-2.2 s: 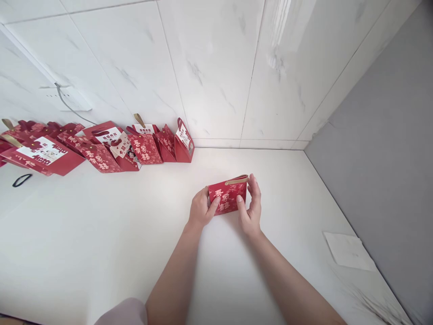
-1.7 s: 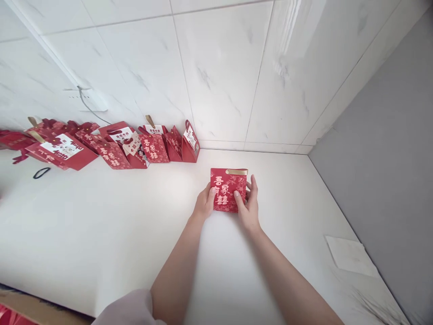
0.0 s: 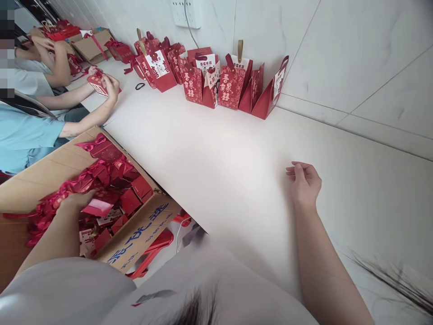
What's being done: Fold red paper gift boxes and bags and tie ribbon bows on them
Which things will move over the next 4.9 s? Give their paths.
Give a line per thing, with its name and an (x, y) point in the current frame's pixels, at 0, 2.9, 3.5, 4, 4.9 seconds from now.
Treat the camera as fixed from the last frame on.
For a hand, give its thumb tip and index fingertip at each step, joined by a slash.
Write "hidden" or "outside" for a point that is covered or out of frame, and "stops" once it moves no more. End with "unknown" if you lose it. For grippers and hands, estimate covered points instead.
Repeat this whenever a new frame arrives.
red window gift box with white couple card: (271, 92) (271, 92) (271, 92) (273, 86) (297, 139)
left hand: (103, 182)/(87, 193) (110, 176)/(107, 163) (259, 46)/(264, 20) (271, 103)/(263, 92) (281, 137)/(282, 137)
right hand: (300, 166)/(293, 165) (288, 162)/(280, 163) (287, 159)/(279, 159) (291, 154)/(290, 149) (322, 151)/(317, 140)

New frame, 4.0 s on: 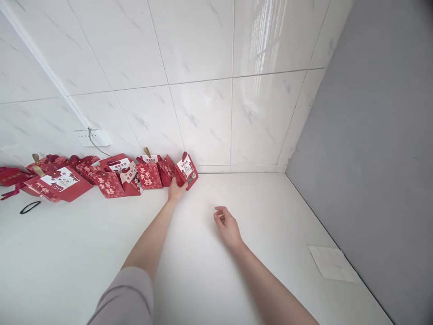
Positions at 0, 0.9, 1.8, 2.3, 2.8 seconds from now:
red window gift box with white couple card: (186, 172) (214, 204) (204, 203) (216, 204) (228, 218)
left hand: (189, 182)/(182, 176) (203, 207)/(206, 204) (192, 211)/(196, 199) (189, 209)/(192, 200) (209, 225)/(203, 202)
right hand: (217, 215)/(216, 210) (229, 206)/(226, 197) (234, 205)/(223, 203) (225, 208)/(221, 206) (229, 229)/(226, 214)

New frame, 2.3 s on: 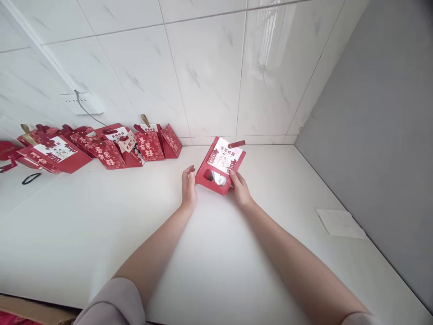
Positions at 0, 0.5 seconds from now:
red window gift box with white couple card: (221, 166) (234, 178)
left hand: (191, 173)/(194, 167) (213, 188)/(205, 167)
right hand: (230, 172)/(224, 171) (234, 190)/(230, 178)

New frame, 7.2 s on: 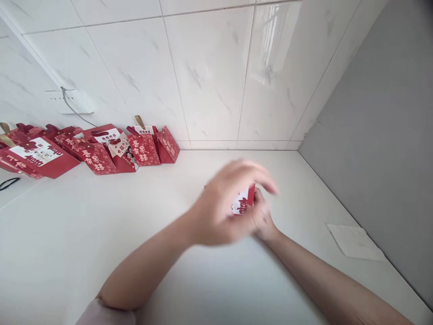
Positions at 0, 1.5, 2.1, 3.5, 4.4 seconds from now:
red window gift box with white couple card: (242, 200) (231, 212) (230, 211) (226, 207) (226, 207)
left hand: (276, 212)/(277, 201) (233, 195)/(227, 201) (231, 193)/(226, 199) (235, 180)/(230, 187) (231, 191)/(208, 195)
right hand: (245, 203)/(243, 187) (241, 211)/(237, 198) (242, 209)/(234, 197) (236, 209)/(231, 199) (236, 208)/(231, 198)

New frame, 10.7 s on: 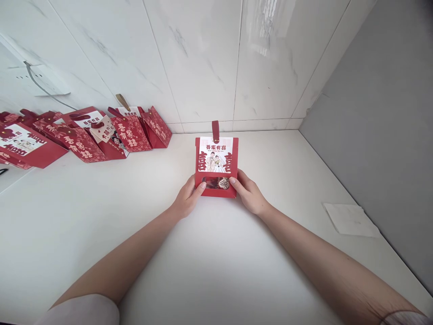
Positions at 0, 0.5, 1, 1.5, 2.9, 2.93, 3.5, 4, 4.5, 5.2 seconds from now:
red window gift box with white couple card: (216, 166) (216, 166) (217, 166) (216, 166) (216, 166) (216, 166) (216, 166) (211, 167) (208, 175) (207, 172)
left hand: (205, 183)/(208, 173) (205, 183)/(208, 171) (205, 183)/(209, 171) (205, 183)/(208, 171) (205, 183)/(209, 171) (205, 183)/(209, 171) (205, 183)/(208, 171) (196, 176)/(193, 164) (199, 192)/(195, 160) (212, 199)/(191, 160)
right hand: (232, 177)/(227, 167) (231, 178)/(227, 167) (232, 178)/(228, 167) (232, 177)/(228, 167) (231, 177)/(227, 168) (231, 177)/(227, 168) (231, 177)/(227, 168) (222, 197)/(228, 163) (220, 204)/(218, 170) (225, 191)/(231, 199)

